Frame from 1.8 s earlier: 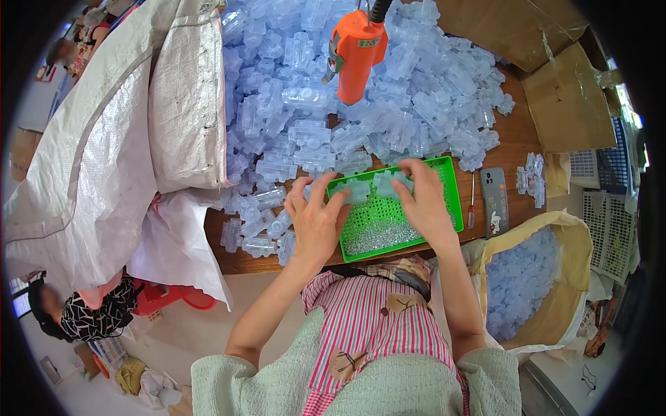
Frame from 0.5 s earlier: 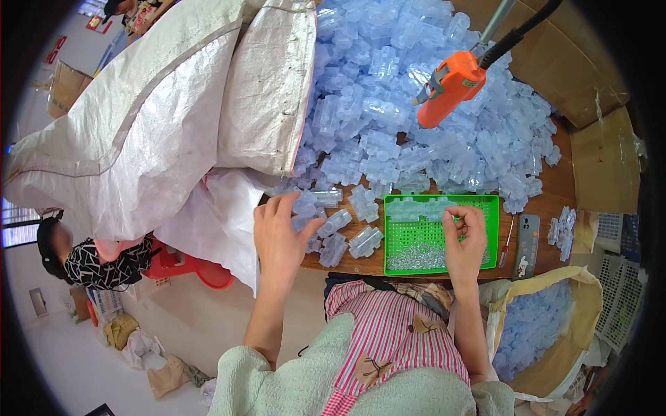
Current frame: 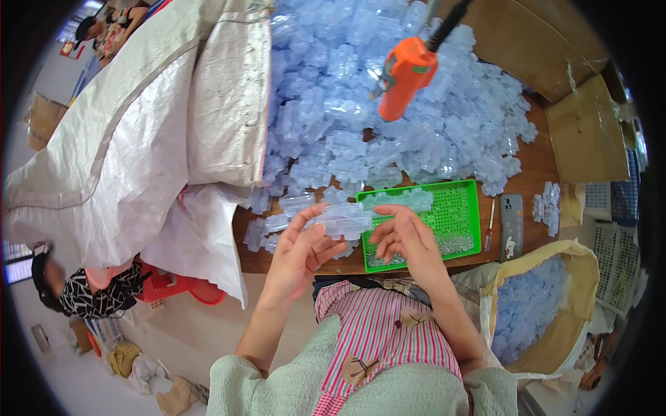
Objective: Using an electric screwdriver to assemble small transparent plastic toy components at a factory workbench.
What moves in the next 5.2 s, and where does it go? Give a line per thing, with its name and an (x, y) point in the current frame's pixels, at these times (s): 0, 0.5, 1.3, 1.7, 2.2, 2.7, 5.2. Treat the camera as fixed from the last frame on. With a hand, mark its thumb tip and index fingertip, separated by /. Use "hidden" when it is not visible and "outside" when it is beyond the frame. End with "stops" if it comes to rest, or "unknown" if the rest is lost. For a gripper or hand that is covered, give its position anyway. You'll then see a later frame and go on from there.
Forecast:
clear plastic toy component: (344, 219) (424, 228) (446, 194) (447, 198) (441, 196) (448, 194) (446, 193)
clear plastic toy component: hidden hidden hidden hidden (288, 224) (393, 241) (467, 194)
left hand: (317, 225)/(323, 209) (393, 240)/(407, 223) (403, 213)/(405, 203) (377, 221)/(376, 198) (276, 242)/(277, 218) (376, 258)/(385, 259) (439, 206)/(450, 193)
right hand: (400, 215)/(381, 209) (434, 227)/(432, 208) (449, 195)/(461, 186) (466, 194)/(475, 187) (455, 198)/(455, 193) (412, 246)/(403, 228) (464, 207)/(476, 185)

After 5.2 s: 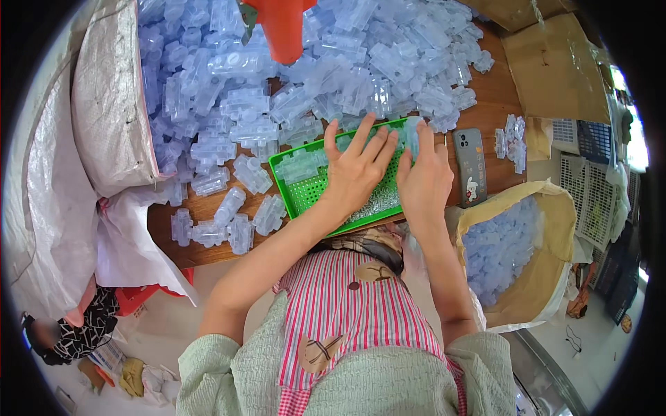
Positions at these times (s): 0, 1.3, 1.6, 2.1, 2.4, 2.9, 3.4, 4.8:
orange electric screwdriver: (281, 21) (281, 21) (281, 21) outside (377, 102) (375, 163) (372, 171) (365, 138)
left hand: (379, 153)/(391, 136) (376, 165)/(378, 139) (308, 184)/(284, 149) (302, 188)/(286, 148) (303, 185)/(293, 150) (303, 183)/(289, 148) unknown
right hand: (411, 152)/(423, 124) (410, 136)/(423, 113) (385, 89)/(419, 32) outside (351, 83)/(346, 48) (409, 196)/(325, 150) (408, 205)/(324, 161) (417, 169)/(312, 136)

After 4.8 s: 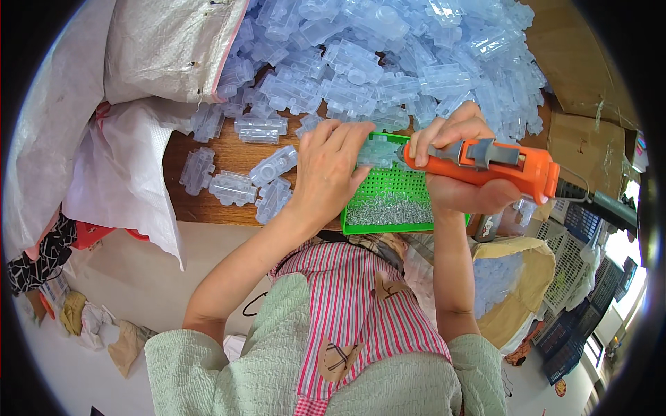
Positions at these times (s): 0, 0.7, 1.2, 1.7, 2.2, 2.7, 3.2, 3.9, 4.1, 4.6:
orange electric screwdriver: (481, 165) (473, 191) (466, 186) (484, 169) (461, 160) (470, 202) (462, 201) (466, 176) (442, 171) (509, 181)
clear plastic toy component: hidden (376, 153) (377, 154) (373, 154) (371, 152) (375, 151) (374, 153) (367, 155) (360, 154) (380, 154)
right hand: (528, 218)/(441, 140) (505, 246)/(434, 164) (493, 234)/(426, 159) (531, 239)/(439, 131) (500, 221)/(408, 130) (507, 255)/(435, 174) (493, 254)/(431, 176) (506, 252)/(418, 136) (455, 234)/(392, 127) (556, 241)/(457, 128)

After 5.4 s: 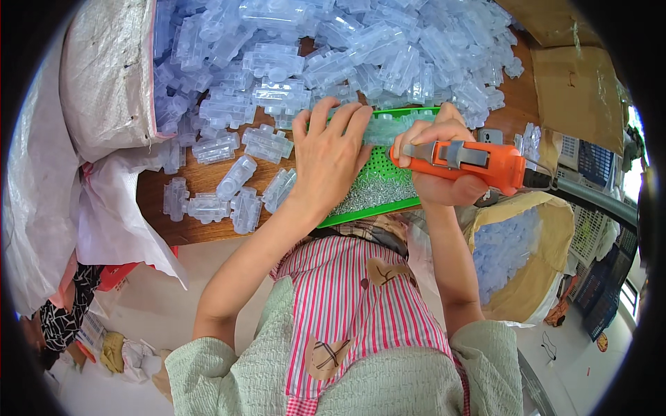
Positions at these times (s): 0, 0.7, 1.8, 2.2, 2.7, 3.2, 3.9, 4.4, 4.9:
orange electric screwdriver: (461, 162) (502, 152) (546, 149) (514, 97) (478, 101) (382, 3) (382, 3) (435, 38) (430, 131)
clear plastic toy component: (318, 141) (307, 143) (327, 136) (335, 133) (327, 141) (404, 190) hidden hidden hidden
clear plastic toy component: (381, 131) (386, 131) (390, 149) (385, 144) (385, 144) (385, 144) (386, 141) (304, 190) (301, 211)
left hand: (363, 148)/(369, 108) (381, 145)/(375, 111) (387, 145)/(388, 138) (351, 132)/(355, 123) (309, 160)/(313, 135) (365, 201)/(386, 172) (380, 155)/(373, 121) (329, 205)/(303, 164) (308, 221)/(296, 186)
right hand: (486, 195)/(413, 135) (552, 216)/(470, 119) (583, 220)/(499, 124) (512, 102)/(461, 56) (435, 121)/(436, 75) (410, 191)/(411, 158) (496, 184)/(517, 173) (400, 55)/(405, 12) (401, 139)/(368, 106)

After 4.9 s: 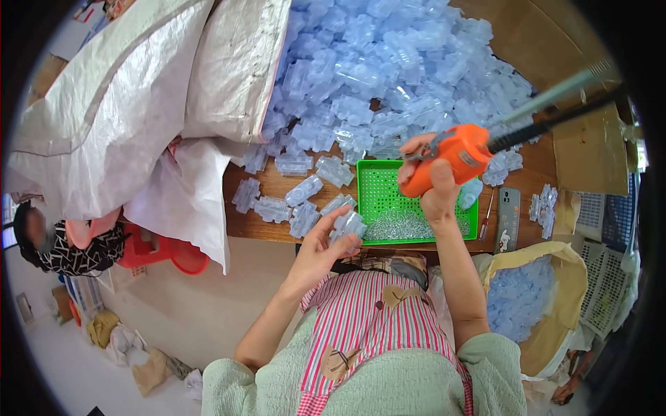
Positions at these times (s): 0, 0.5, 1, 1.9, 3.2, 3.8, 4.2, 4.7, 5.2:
orange electric screwdriver: (447, 159) (437, 167) (431, 173) (406, 213) (424, 180) (422, 208) (414, 213) (446, 169) (430, 171)
right hand: (430, 163)/(412, 147) (445, 177)/(408, 156) (441, 185)/(402, 162) (413, 254)/(363, 199) (431, 192)/(389, 168) (446, 244)/(367, 193) (411, 228)/(358, 202) (464, 182)/(397, 157) (428, 180)/(391, 162)

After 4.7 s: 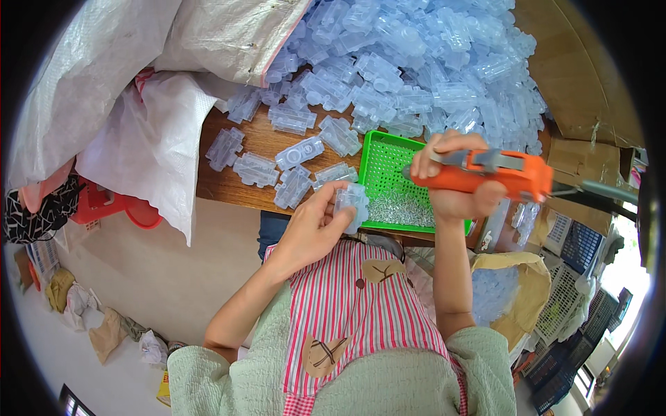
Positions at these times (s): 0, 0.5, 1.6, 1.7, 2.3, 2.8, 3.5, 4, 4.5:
orange electric screwdriver: (483, 174) (458, 167) (460, 225) (457, 225) (461, 134) (451, 54) (451, 54) (451, 54) (496, 112)
clear plastic toy component: (352, 206) (353, 205) (355, 206) (355, 206) (346, 203) (457, 235) hidden hidden hidden
clear plastic toy component: hidden hidden hidden hidden (463, 174) (463, 174) (458, 176) (379, 181) (344, 203)
left hand: (351, 212)/(347, 190) (350, 208)/(345, 188) (353, 209)/(348, 188) (353, 209)/(348, 189) (343, 206)/(339, 182) (450, 220)/(454, 210) (441, 179)/(454, 165) (391, 201)/(383, 170) (341, 214)/(338, 189)
right hand: (512, 201)/(438, 146) (469, 183)/(418, 145) (415, 227)/(398, 195) (414, 229)/(397, 196) (477, 150)/(424, 111) (457, 241)/(477, 214) (500, 230)/(514, 220) (481, 169)/(509, 140) (480, 95)/(495, 72)

